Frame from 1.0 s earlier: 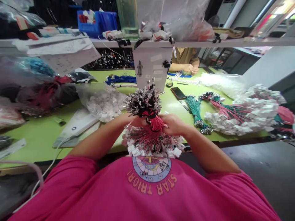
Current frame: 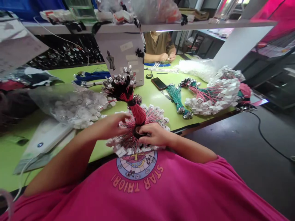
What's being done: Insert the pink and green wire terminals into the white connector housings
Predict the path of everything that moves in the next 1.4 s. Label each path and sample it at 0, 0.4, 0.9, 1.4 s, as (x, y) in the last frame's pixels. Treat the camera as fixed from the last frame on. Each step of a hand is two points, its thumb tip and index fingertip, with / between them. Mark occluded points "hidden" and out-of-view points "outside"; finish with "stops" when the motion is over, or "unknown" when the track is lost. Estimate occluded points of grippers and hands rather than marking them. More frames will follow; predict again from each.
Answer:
wire bundle with white connectors: (136, 117) (137, 117) (139, 118) (130, 112)
black tape roll: (138, 131) (148, 126) (172, 137) (160, 102)
left hand: (131, 131)/(134, 121) (148, 129)/(142, 123) (145, 123)/(142, 123) (136, 117)/(132, 114)
right hand: (136, 141)/(140, 139) (149, 130)/(151, 132) (182, 134)/(179, 141) (160, 103)/(158, 104)

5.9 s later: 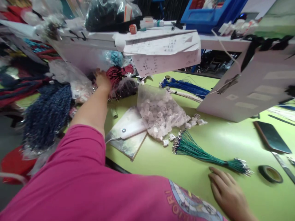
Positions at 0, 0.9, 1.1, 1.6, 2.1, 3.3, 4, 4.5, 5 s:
pink wire bundle: (115, 75) (141, 94) (203, 140) hidden outside outside outside outside outside
left hand: (114, 71)/(111, 78) (108, 88)/(103, 80) (158, 116)/(151, 101) outside/(270, 186) (264, 217)/(254, 184) outside/(254, 202) unknown
right hand: (212, 180)/(210, 177) (205, 190)/(199, 187) (199, 212)/(210, 181) unknown

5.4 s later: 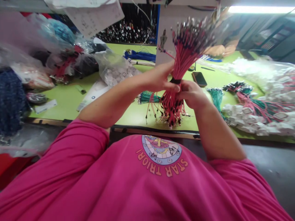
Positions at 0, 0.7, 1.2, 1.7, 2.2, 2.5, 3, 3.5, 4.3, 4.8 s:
pink wire bundle: (176, 81) (187, 88) (193, 83) (191, 89) (184, 86) (182, 84) (181, 78) (180, 76) (182, 83) (188, 85)
left hand: (178, 86)/(180, 75) (174, 101)/(175, 93) (174, 99)/(178, 93) (175, 107)/(176, 103) unknown
right hand: (173, 96)/(170, 90) (177, 96)/(176, 92) (183, 93)/(183, 83) (186, 105)/(182, 97) (179, 107)/(179, 104) (198, 98)/(195, 99) (182, 114)/(180, 110) (185, 112)/(183, 108) (178, 106)/(178, 103) (180, 103)/(179, 98)

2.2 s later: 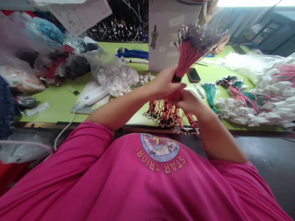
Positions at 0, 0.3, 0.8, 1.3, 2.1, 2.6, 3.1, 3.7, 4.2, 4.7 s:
pink wire bundle: (176, 81) (174, 79) (172, 73) (171, 71) (174, 79) (180, 80) (185, 75) (174, 83) (175, 85) (181, 74)
right hand: (172, 103)/(172, 100) (189, 93)/(187, 94) (175, 109)/(173, 105) (178, 107)/(176, 104) (171, 102)/(171, 99) (172, 98)/(172, 94) (176, 93)/(175, 88) (169, 104)/(171, 102) (173, 105)/(176, 102) (179, 112)/(173, 106)

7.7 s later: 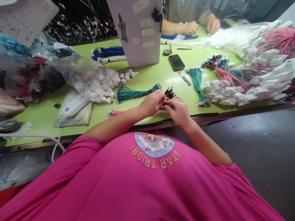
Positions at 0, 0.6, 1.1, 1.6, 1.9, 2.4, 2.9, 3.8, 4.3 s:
pink wire bundle: (147, 107) (151, 105) (149, 103) (150, 105) (153, 104) (152, 103) (155, 106) (153, 108) (152, 106)
black tape roll: (165, 103) (182, 113) (166, 109) (165, 106) (165, 104) (165, 102) (163, 91) (169, 111) (160, 92)
left hand: (163, 101)/(163, 103) (159, 110)/(160, 104) (158, 105)/(161, 103) (164, 107)/(164, 107) (162, 107)/(166, 104) (167, 91)/(163, 98) (168, 98)/(168, 95) (165, 103)/(169, 92) (168, 101)/(165, 96)
right hand: (164, 106)/(164, 107) (182, 104)/(183, 107) (164, 104)/(164, 108) unknown

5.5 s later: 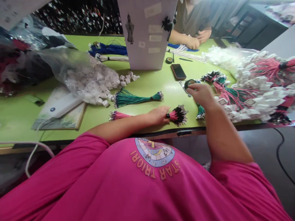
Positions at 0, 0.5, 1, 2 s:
black tape roll: (190, 85) (174, 92) stops
small metal knife: (185, 88) (180, 85) (173, 80) (148, 91)
left hand: (169, 121)/(170, 110) (119, 120)/(120, 115) (130, 120)/(128, 115) (129, 114)/(129, 118)

